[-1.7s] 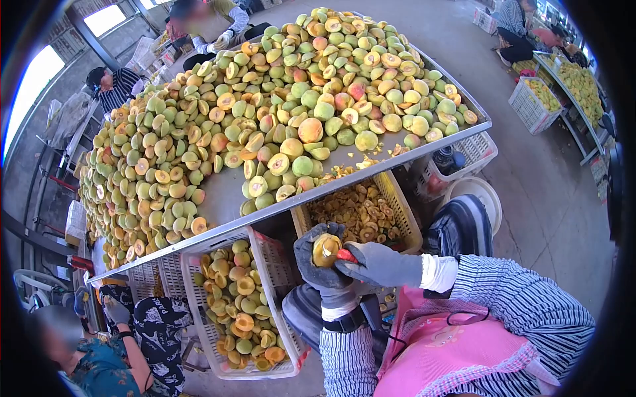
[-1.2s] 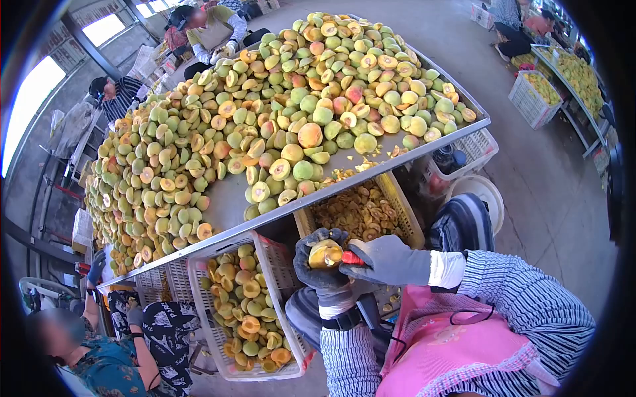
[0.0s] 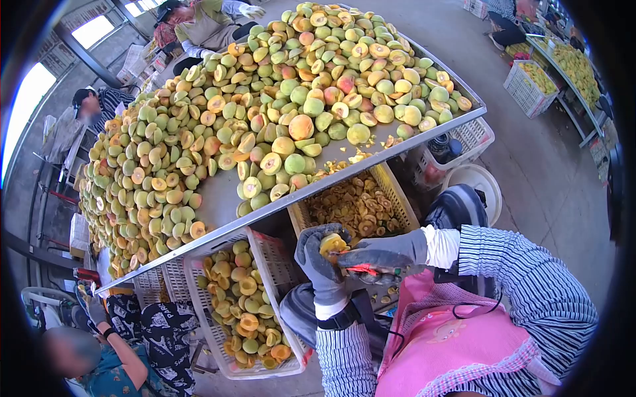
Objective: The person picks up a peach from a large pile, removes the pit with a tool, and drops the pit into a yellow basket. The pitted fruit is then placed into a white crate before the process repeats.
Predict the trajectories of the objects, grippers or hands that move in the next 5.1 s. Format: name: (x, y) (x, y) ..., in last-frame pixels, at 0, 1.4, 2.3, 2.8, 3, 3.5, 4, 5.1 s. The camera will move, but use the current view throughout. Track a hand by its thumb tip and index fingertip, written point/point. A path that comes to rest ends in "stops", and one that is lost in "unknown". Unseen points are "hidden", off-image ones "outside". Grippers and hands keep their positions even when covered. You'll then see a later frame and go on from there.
red-handled pitting tool: (356, 266) (366, 223) (364, 260) (363, 251) (359, 250) (350, 229) (355, 125) (306, 194)
yellow peach half: (333, 246) (336, 249) (338, 275) (345, 270) (341, 269) (318, 270) hidden hidden
yellow-green peach half: (359, 134) (359, 134) (359, 134) (359, 134) (359, 134) (359, 134) (355, 134) (285, 196)
left hand: (317, 235)/(331, 233) (308, 225)/(330, 229) (331, 275)/(313, 261) (329, 271)/(332, 256) (320, 268)/(328, 253) (296, 269)/(303, 252) (262, 241)/(249, 228) (268, 190)/(269, 176)
right hand: (344, 255)/(364, 280) (361, 242)/(366, 229) (370, 272)/(371, 251) (372, 262)/(374, 246) (367, 260)/(367, 245) (351, 243)/(353, 231) (355, 140)/(357, 117) (301, 207)/(307, 189)

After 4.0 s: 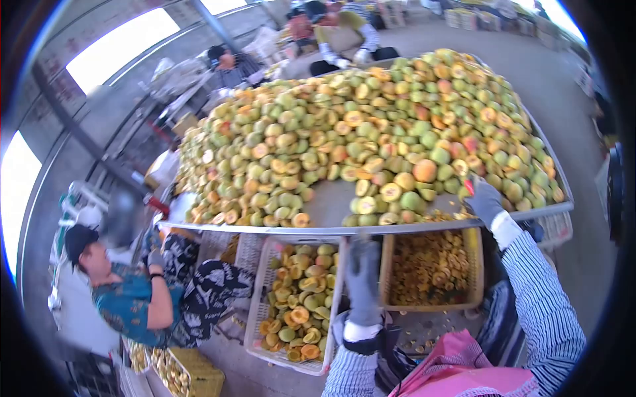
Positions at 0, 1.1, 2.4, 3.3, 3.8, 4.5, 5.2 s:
red-handled pitting tool: (469, 186) (417, 231) (428, 248) (434, 264) (421, 261) (422, 166) (436, 167)
yellow-green peach half: (465, 194) (398, 224) (412, 238) (392, 258) (400, 265) hidden hidden
left hand: (369, 254)/(362, 240) (390, 216)/(393, 204) (423, 225)/(415, 223) (379, 240)/(396, 241) (386, 251)/(396, 247) (353, 237)/(348, 229) (416, 222)/(404, 210)
right hand: (465, 199)/(472, 180) (410, 240)/(419, 227) (423, 247)/(425, 269) (427, 278)/(436, 264) (422, 272)/(429, 257) (428, 172)/(424, 157) (426, 168)/(423, 176)

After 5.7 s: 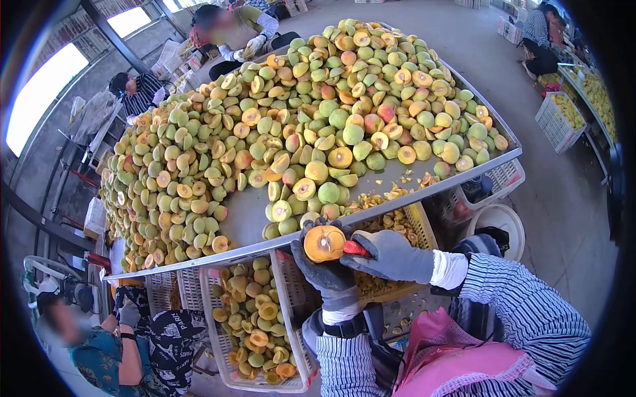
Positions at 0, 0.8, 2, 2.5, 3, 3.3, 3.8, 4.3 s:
red-handled pitting tool: (353, 248) (353, 256) (367, 281) (363, 277) (357, 194) (328, 178) (344, 248) (348, 254)
large orange peach half: (324, 243) (333, 250) (348, 274) (339, 288) hidden hidden hidden hidden
green peach half: (329, 194) (329, 194) (329, 194) (329, 194) (329, 194) (323, 186) (314, 239) (328, 250)
left hand: (294, 248)/(308, 225) (328, 242)/(323, 235) (355, 265)/(337, 252) (313, 280)/(324, 270) (232, 295)/(219, 290) (299, 250)/(290, 237) (320, 238)/(308, 224) (332, 241)/(323, 233)
right hand: (346, 263)/(358, 248) (347, 270)/(362, 262) (363, 300)/(377, 288) (367, 291)/(374, 272) (359, 209)/(362, 185) (325, 196)/(330, 181) (338, 264)/(340, 241) (342, 267)/(354, 256)

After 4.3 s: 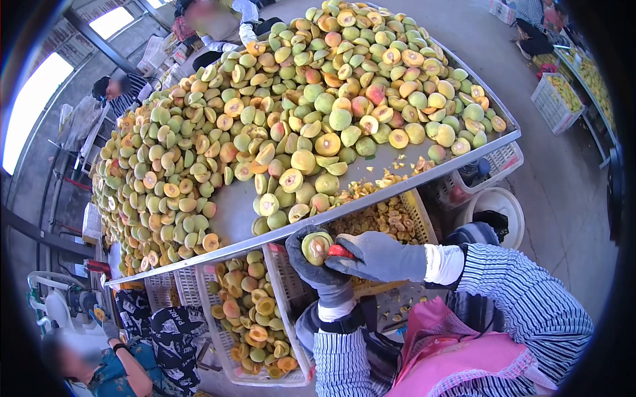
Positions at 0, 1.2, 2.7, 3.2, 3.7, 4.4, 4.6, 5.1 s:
red-handled pitting tool: (338, 251) (358, 260) (372, 257) (357, 259) (366, 261) (353, 186) (329, 163) (344, 241)
green peach half: (317, 247) (334, 244) (332, 261) (327, 269) (322, 276) (237, 301) hidden hidden
pale yellow-green peach half: (337, 169) (337, 169) (337, 169) (337, 169) (337, 169) (337, 169) (330, 167) (319, 240)
left hand: (319, 239)/(310, 230) (331, 236)/(320, 232) (301, 243)/(328, 246) (296, 256)/(318, 259) (292, 260)/(316, 265) (213, 298)/(216, 291) (235, 283)/(232, 272) (293, 238)/(310, 219)
right hand: (331, 266)/(345, 252) (348, 260)/(365, 278) (366, 271)/(375, 255) (353, 269)/(361, 252) (363, 272)/(371, 254) (353, 200)/(359, 179) (334, 174)/(333, 149) (339, 254)/(341, 231)

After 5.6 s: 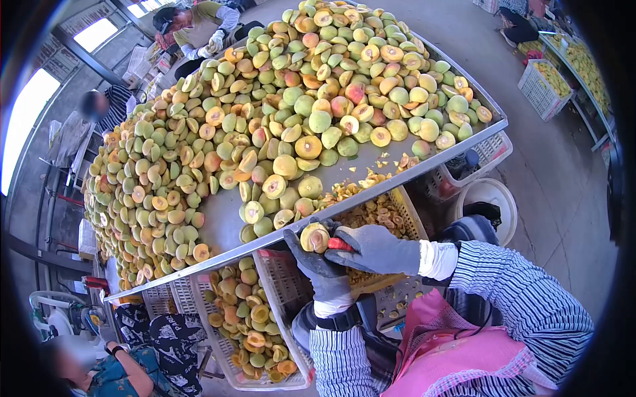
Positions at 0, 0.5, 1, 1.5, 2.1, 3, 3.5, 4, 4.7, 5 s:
red-handled pitting tool: (337, 243) (338, 248) (359, 268) (364, 266) (361, 277) (370, 268) (332, 236) (342, 225) (264, 178) (303, 234)
pale yellow-green peach half: (314, 238) (317, 242) (324, 251) (332, 251) (328, 254) (328, 243) (300, 255) (313, 258) hidden hidden
pale yellow peach half: (274, 186) (274, 186) (274, 186) (274, 186) (274, 186) (274, 186) (274, 186) (274, 186) (269, 183) (287, 250)
left hand: (284, 236)/(303, 216) (281, 240)/(296, 224) (308, 237)/(322, 237) (328, 236)/(325, 228) (335, 242)/(326, 232) (297, 239)/(315, 230) (267, 251)/(290, 239) (281, 252)/(298, 242) (245, 261)/(258, 245) (273, 252)/(272, 236)
right hand: (330, 258)/(340, 242) (329, 262)/(342, 263) (341, 258)/(360, 279) (350, 254)/(367, 284) (341, 269)/(357, 287) (358, 267)/(365, 267) (332, 247)/(330, 227) (346, 236)/(347, 215) (268, 195)/(267, 176) (298, 259)/(297, 232)

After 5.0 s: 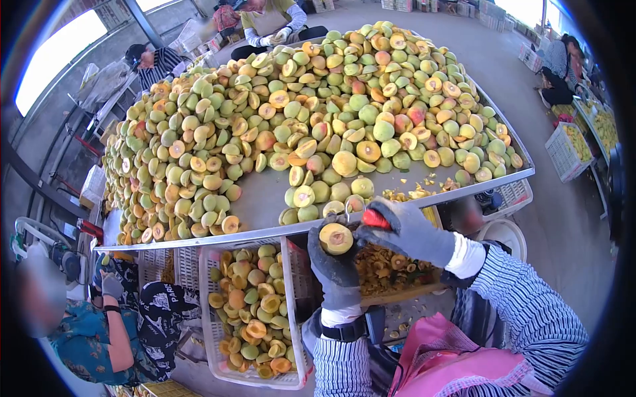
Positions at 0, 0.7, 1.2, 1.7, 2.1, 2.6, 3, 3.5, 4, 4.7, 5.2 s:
red-handled pitting tool: (373, 218) (385, 247) (397, 271) (388, 266) (398, 287) (410, 296) (429, 253) (384, 171) (368, 170) (429, 202) (405, 279)
pale yellow peach half: (336, 238) (362, 242) (375, 250) (369, 257) (371, 278) (370, 293) (362, 324) hidden hidden hidden hidden
golden peach half: (344, 164) (344, 164) (344, 164) (344, 164) (344, 164) (344, 164) (344, 164) (344, 164) (337, 177) (317, 166) (357, 260)
left hand: (331, 234)/(330, 219) (356, 225)/(350, 211) (376, 231)/(377, 218) (374, 242)/(375, 229) (362, 262)/(366, 252) (353, 291)/(363, 278) (339, 336)/(341, 320) (262, 338)/(252, 328) (351, 269)/(328, 251) (337, 185)/(323, 164) (356, 261)/(360, 238)
right hand: (363, 241)/(365, 216) (381, 257)/(386, 255) (391, 258)/(395, 285) (385, 281)/(393, 280) (402, 300)/(410, 278) (413, 306)/(419, 287) (428, 265)/(437, 250) (381, 187)/(389, 168) (363, 185)/(367, 177) (424, 213)/(422, 206) (403, 296)/(409, 278)

